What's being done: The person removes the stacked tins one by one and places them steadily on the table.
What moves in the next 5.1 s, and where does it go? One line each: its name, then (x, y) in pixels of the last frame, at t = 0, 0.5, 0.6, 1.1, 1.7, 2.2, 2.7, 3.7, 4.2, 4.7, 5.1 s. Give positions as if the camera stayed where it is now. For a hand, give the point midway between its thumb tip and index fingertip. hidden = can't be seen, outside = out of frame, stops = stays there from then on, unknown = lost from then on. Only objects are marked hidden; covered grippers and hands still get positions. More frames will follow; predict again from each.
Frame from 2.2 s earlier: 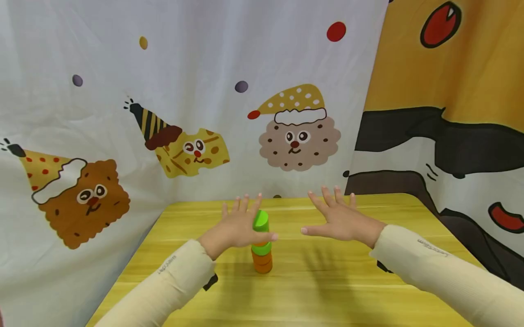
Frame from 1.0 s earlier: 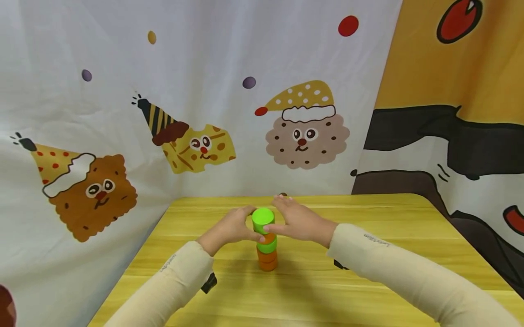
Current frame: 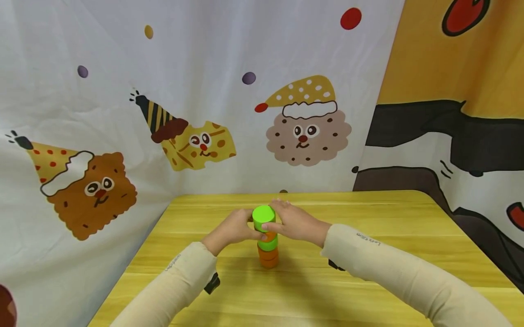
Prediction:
green round tin: (264, 217) (264, 218) (264, 217) (277, 208) (291, 216) (292, 228) (291, 238) (291, 254) stops
right hand: (264, 221) (265, 221) (265, 220) (278, 209) (293, 216) (292, 230) (293, 239) (294, 254) (292, 256) (293, 245) (283, 228)

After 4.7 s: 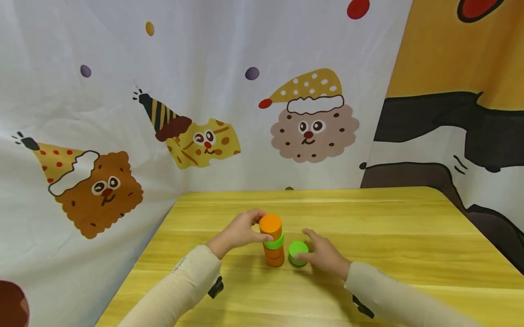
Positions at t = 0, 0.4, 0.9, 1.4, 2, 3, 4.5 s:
orange round tin: (271, 226) (271, 226) (271, 226) (270, 227) (270, 227) (281, 223) (318, 239)
right hand: (300, 243) (288, 227) (275, 223) (271, 225) (271, 225) (282, 221) (321, 239)

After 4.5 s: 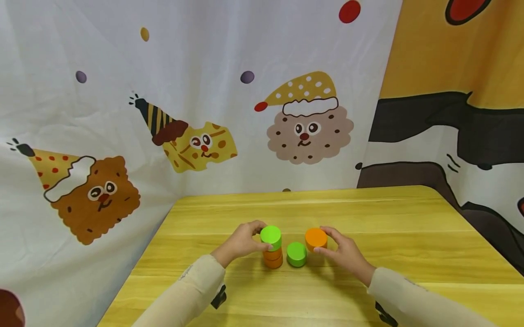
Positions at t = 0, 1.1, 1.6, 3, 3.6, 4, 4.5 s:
orange round tin: (316, 240) (318, 245) (318, 249) (319, 251) (319, 256) stops
right hand: (319, 239) (320, 246) (320, 250) (321, 255) (321, 245) (303, 233) (284, 233)

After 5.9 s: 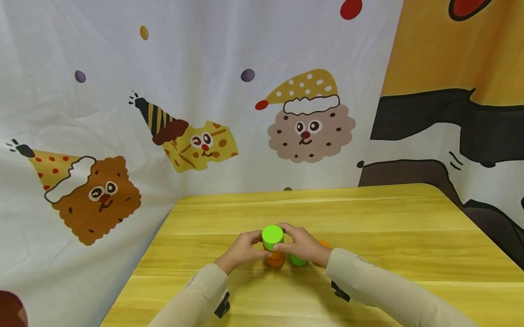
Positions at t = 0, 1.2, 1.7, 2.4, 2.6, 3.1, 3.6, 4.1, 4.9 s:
green round tin: (273, 237) (276, 234) (289, 235) (308, 237) (316, 239) (331, 239) (346, 240) (346, 244) (345, 249)
right hand: (273, 238) (276, 235) (289, 236) (309, 237) (317, 240) (333, 240) (347, 240) (347, 245) (345, 252)

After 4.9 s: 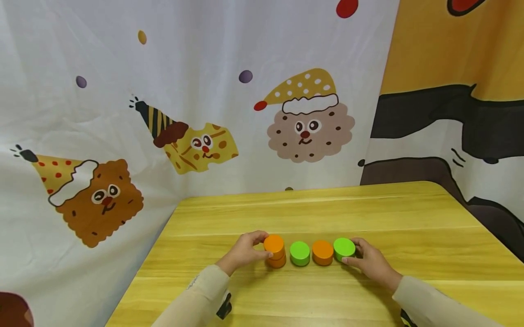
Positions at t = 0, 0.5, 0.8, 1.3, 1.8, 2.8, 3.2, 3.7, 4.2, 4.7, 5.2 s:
right hand: (346, 251) (346, 252) (347, 252) (348, 237) (319, 228) (280, 244) (276, 244) (275, 246) (275, 245) (273, 240) (277, 237)

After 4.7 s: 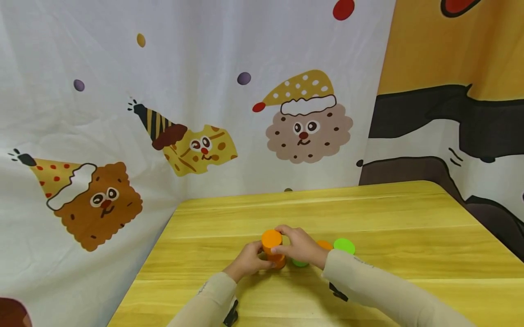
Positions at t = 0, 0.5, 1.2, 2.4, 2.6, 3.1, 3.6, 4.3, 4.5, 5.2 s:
orange round tin: (272, 242) (277, 238) (294, 238) (330, 236) (335, 237) (345, 238) (358, 240) (369, 244) stops
right hand: (273, 241) (277, 238) (295, 236) (333, 235) (338, 235) (347, 236) (361, 239) (372, 244) stops

